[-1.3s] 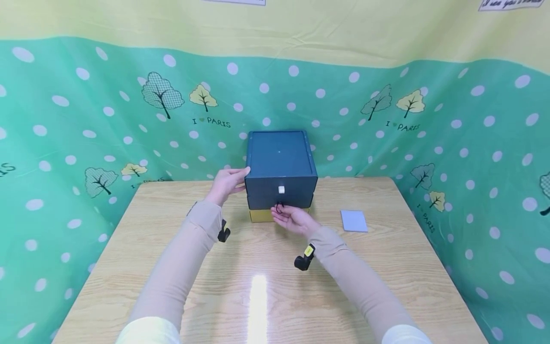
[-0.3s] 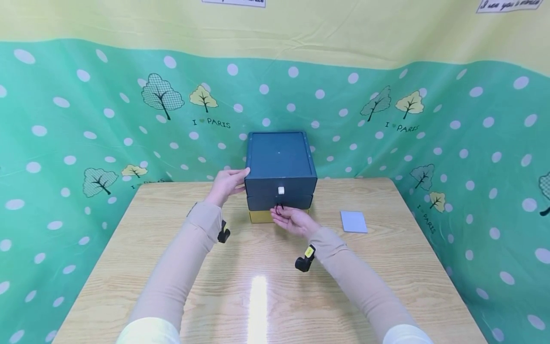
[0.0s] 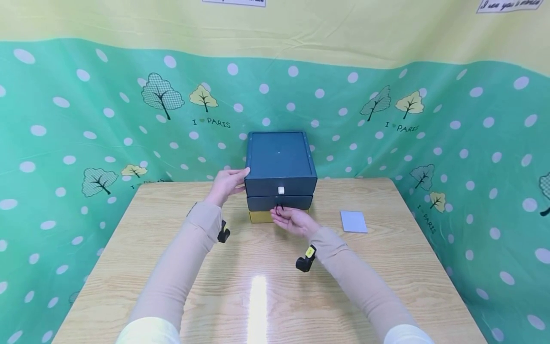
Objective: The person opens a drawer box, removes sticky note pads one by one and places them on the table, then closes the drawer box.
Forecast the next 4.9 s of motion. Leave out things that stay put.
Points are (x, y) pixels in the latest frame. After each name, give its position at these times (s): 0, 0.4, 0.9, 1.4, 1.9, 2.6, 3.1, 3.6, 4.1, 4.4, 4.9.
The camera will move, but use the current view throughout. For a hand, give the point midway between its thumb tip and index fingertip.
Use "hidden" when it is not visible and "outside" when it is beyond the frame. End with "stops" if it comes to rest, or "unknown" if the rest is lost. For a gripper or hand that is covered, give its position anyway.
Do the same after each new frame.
right hand: (274, 210) (274, 212) (273, 213) (273, 216) (273, 218) (273, 221) (274, 223) (274, 225) (274, 228) (274, 229) (276, 232)

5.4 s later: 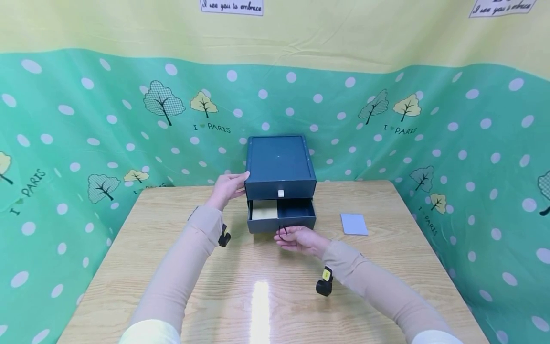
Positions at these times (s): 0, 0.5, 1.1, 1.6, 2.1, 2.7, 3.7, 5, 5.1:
dark blue drawer with black pull loop: (282, 217) (282, 218) (281, 219) (282, 221) (282, 222) (282, 224) (282, 226) stops
right hand: (276, 236) (276, 238) (277, 241) (277, 245) (277, 248) (277, 254) (277, 259) (279, 267) (280, 268)

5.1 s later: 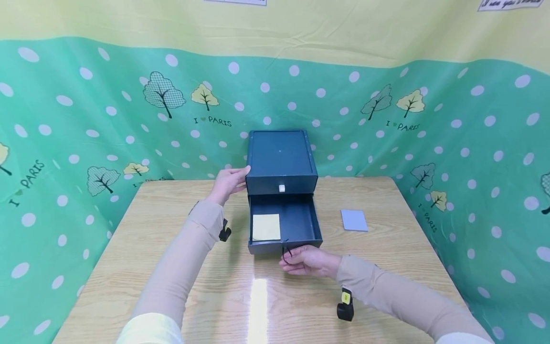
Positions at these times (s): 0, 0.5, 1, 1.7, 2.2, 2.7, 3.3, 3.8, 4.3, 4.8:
right hand: (280, 263) (280, 266) (280, 272) (278, 275) (285, 279) (286, 282) (282, 255) (274, 232) (265, 221) (265, 223)

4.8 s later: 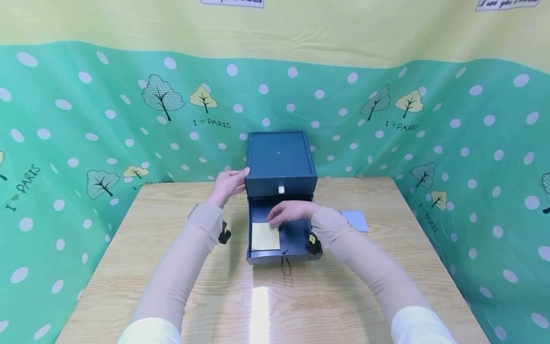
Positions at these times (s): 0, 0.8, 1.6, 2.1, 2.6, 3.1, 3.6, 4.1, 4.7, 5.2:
right hand: (265, 224) (267, 228) (269, 234) (270, 235) (269, 235) (267, 236) (267, 231) (269, 230) (269, 225) (270, 222)

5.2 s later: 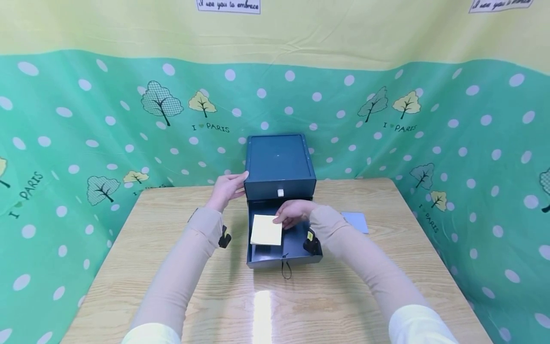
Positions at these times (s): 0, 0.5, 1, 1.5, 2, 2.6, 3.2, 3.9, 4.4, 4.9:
yellow sticky note pad: (266, 230) (268, 227) (271, 227) (275, 226) (280, 225) (289, 223) (299, 224) (311, 228) (322, 226) (336, 225)
right hand: (270, 225) (273, 221) (275, 221) (278, 220) (284, 219) (292, 216) (303, 217) (314, 222) (324, 222) (340, 222)

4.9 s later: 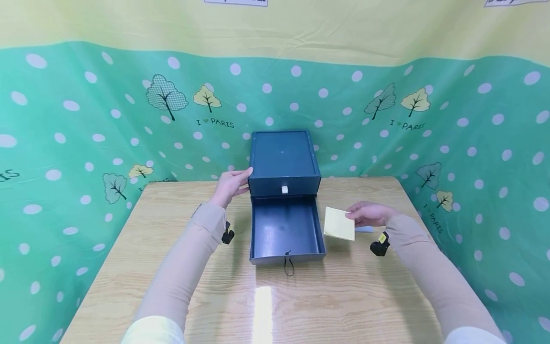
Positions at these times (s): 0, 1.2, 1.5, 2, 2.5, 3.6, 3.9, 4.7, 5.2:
yellow sticky note pad: (339, 224) (351, 235) (356, 238) (363, 244) stops
right hand: (344, 220) (354, 232) (359, 235) (366, 240) (371, 245) stops

